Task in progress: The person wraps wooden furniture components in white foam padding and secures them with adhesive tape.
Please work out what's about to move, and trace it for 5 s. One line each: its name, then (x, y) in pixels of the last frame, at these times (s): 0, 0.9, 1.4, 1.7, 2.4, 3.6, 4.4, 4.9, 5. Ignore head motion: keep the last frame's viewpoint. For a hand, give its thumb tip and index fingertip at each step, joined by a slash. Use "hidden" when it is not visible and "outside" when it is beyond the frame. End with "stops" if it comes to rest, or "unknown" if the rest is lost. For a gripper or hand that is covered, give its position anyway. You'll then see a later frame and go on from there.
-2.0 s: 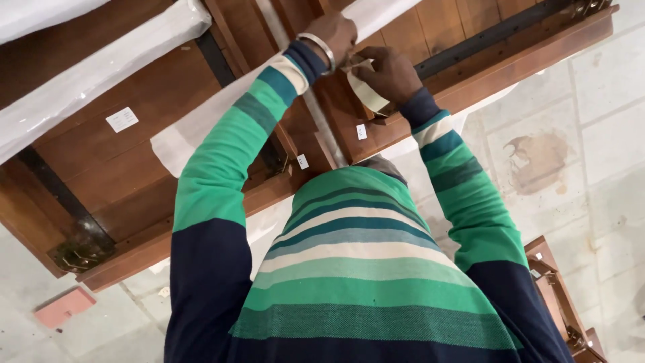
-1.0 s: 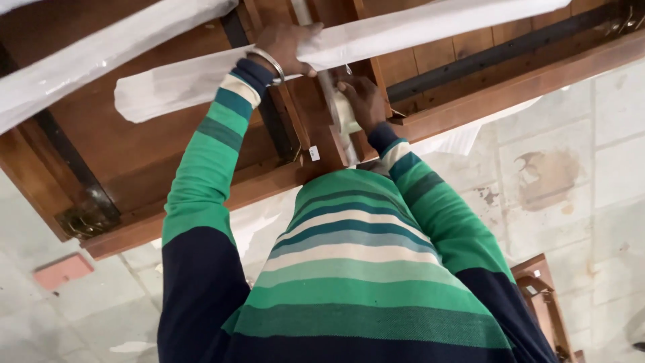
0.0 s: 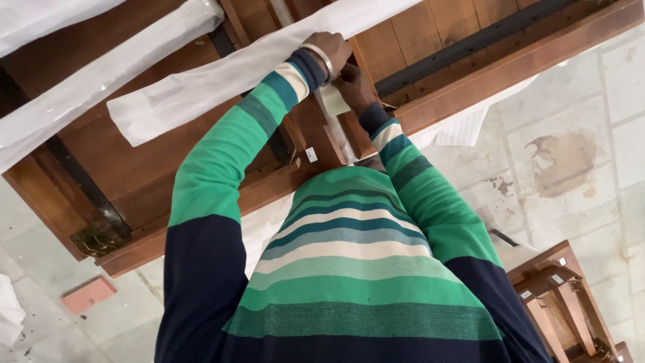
roll of clear packing tape: (335, 95) (372, 124) (491, 291) (472, 295) (402, 308) stops
foam-wrapped wooden table leg: (297, 45) (297, 45) (312, 37) (305, 39) (324, 78) (349, 89) (279, 151) (227, 195) (225, 196)
left hand: (332, 67)/(332, 57) (345, 57)/(326, 38) (316, 34)/(317, 28) (315, 39)/(318, 32) (348, 89)/(342, 79) (304, 109)/(303, 104) (225, 167)/(230, 148) (233, 167)/(250, 145) (232, 167)/(253, 144)
right hand: (331, 77)/(329, 70) (375, 128)/(371, 123) (543, 264)/(533, 249) unknown

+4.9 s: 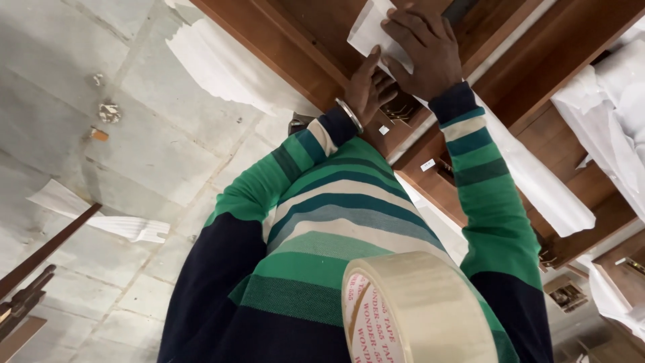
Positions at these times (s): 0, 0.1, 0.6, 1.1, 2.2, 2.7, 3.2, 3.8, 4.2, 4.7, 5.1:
roll of clear packing tape: (416, 315) (416, 315) (416, 315) (416, 315) (416, 315) (416, 315) (416, 315) (424, 310) (425, 134) (467, 38) (470, 37)
foam-wrapped wooden table leg: (479, 121) (480, 120) (475, 126) (475, 124) (492, 128) (490, 128) (493, 131) (492, 125) (485, 137) (467, 115) (467, 116)
left hand: (373, 52)/(378, 50) (372, 50)/(380, 53) (372, 58)/(379, 54) (393, 62)/(380, 30) (376, 19)/(380, 21) (373, 6)/(372, 4) (384, 32)/(386, 22) (398, 61)/(386, 29) (407, 65)/(392, 32) (418, 61)/(405, 28) (423, 58)/(395, 19)
right hand: (389, 54)/(390, 23) (388, 56)/(387, 24) (382, 49)/(385, 39) (395, 27)/outside (385, 45)/(390, 16) (380, 46)/(382, 18) (395, 44)/(393, 10) (503, 170)/(517, 144) (464, 116)/(471, 110) (434, 11)/(446, 13) (420, 23)/(458, 17)

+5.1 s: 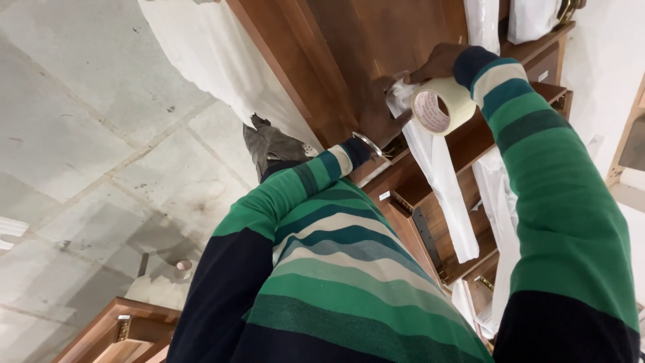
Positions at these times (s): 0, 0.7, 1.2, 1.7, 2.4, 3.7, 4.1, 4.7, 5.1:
roll of clear packing tape: (442, 106) (437, 109) (430, 171) hidden hidden (438, 187) (437, 180) (436, 189) (435, 189)
foam-wrapped wooden table leg: (437, 169) (444, 177) (449, 181) (429, 182) (424, 168) (441, 183) (430, 167) (436, 176) (435, 177)
left hand: (413, 114)/(398, 76) (413, 115)/(403, 71) (396, 110)/(401, 73) (396, 156)/(418, 129) (405, 165)/(430, 155) (454, 202)/(458, 187) (451, 196)/(449, 178) (454, 204)/(457, 188) (453, 204)/(455, 189)
right hand: (408, 83)/(434, 87) (421, 80)/(433, 83) (453, 187)/(453, 171) (438, 199)/(439, 199) (426, 188)/(437, 174) (476, 241)/(486, 243) (451, 226)/(469, 218) (462, 235)/(467, 225) (464, 233)/(456, 211)

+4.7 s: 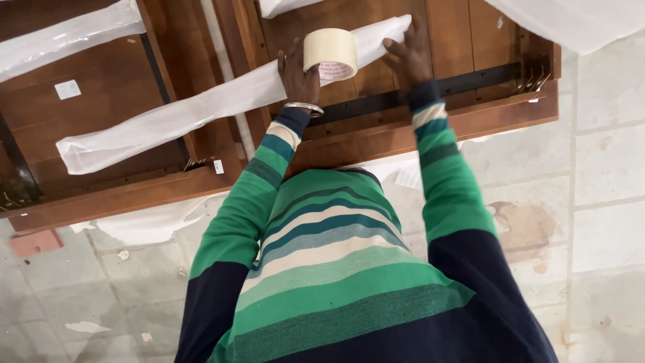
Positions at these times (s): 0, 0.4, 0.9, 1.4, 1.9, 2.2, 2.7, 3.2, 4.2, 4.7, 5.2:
roll of clear packing tape: (331, 54) (331, 55) (330, 56) (331, 56) (341, 61) (342, 63) (334, 68) (333, 65) (335, 71) (338, 68) (347, 64)
foam-wrapped wooden table leg: (237, 96) (239, 96) (238, 95) (225, 102) (224, 103) (218, 109) (226, 106) (230, 104) (240, 104) (245, 101) (246, 100)
left hand: (318, 55)/(311, 38) (319, 56)/(312, 39) (319, 55)/(312, 38) (318, 56)/(310, 39) (325, 61)/(323, 44) (325, 60)/(323, 43) (318, 67)/(315, 54) (317, 71)/(314, 53) (384, 100)/(368, 91) (361, 71)/(363, 72) (372, 65)/(362, 68)
right hand: (383, 47)/(401, 16) (382, 42)/(363, 36) (381, 32)/(380, 22) (362, 51)/(368, 27) (388, 43)/(378, 36) (378, 52)/(371, 40) (365, 76)/(364, 67) (365, 78)/(356, 43) (368, 74)/(343, 71) (375, 77)/(348, 65) (355, 70)/(338, 64)

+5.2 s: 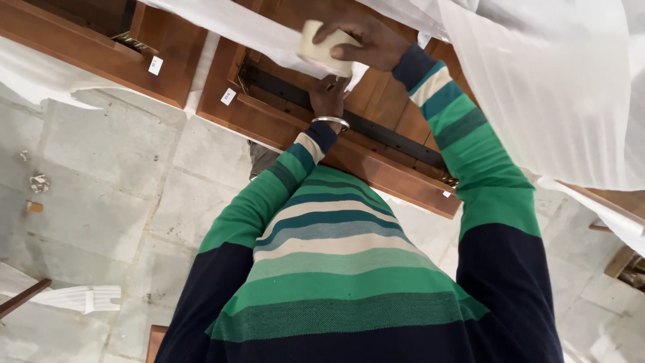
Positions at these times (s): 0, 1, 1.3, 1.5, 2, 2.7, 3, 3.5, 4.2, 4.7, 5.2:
roll of clear packing tape: (328, 48) (383, 85) (381, 91) (381, 91) (380, 92) (393, 101) (394, 103) (431, 103) (422, 125) (402, 130) (400, 129)
foam-wrapped wooden table leg: (217, 16) (215, 13) (206, 11) (206, 10) (205, 11) (213, 10) (206, 4) (210, 13) (210, 13) (193, 6) outside
left hand: (347, 75)/(339, 72) (335, 76)/(340, 82) (369, 99)/(361, 54) (340, 93)/(333, 39) (310, 86)/(323, 37) (384, 73)/(384, 68) (391, 69)/(391, 65) (393, 67)/(403, 44) (369, 121)/(368, 109) (264, 41)/(271, 53) (257, 33)/(276, 53)
right hand: (331, 59)/(320, 43) (366, 76)/(364, 73) (368, 80)/(364, 75) (367, 80)/(363, 78) (369, 86)/(365, 81) (387, 85)/(386, 73) (396, 82)/(392, 73) (430, 86)/(432, 89) (412, 117)/(416, 113) (398, 101)/(430, 77) (370, 61)/(379, 48)

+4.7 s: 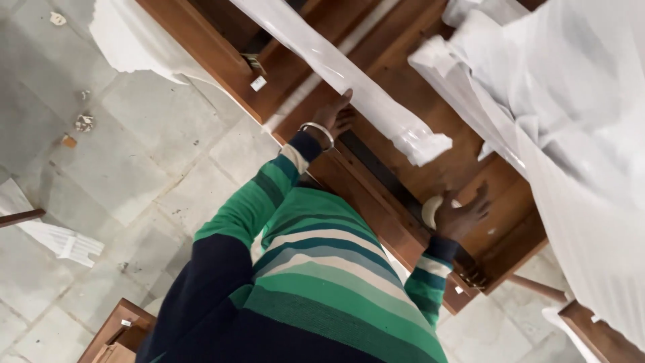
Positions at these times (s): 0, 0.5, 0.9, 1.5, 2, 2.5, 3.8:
foam-wrapped wooden table leg: (317, 52) (293, 35) outside outside outside outside outside
white foam padding sheet: (584, 161) (584, 161) (584, 161) (584, 161) (584, 161) (584, 161) outside
left hand: (356, 96)/(353, 105) (354, 89)/(360, 107) (284, 13)/(292, 31) outside outside outside (366, 88)/(365, 45)
right hand: (447, 187)/(484, 179) (440, 148)/(451, 140) (378, 83)/(386, 81) (347, 15)/(352, 21) outside outside (603, 206)/(621, 192)

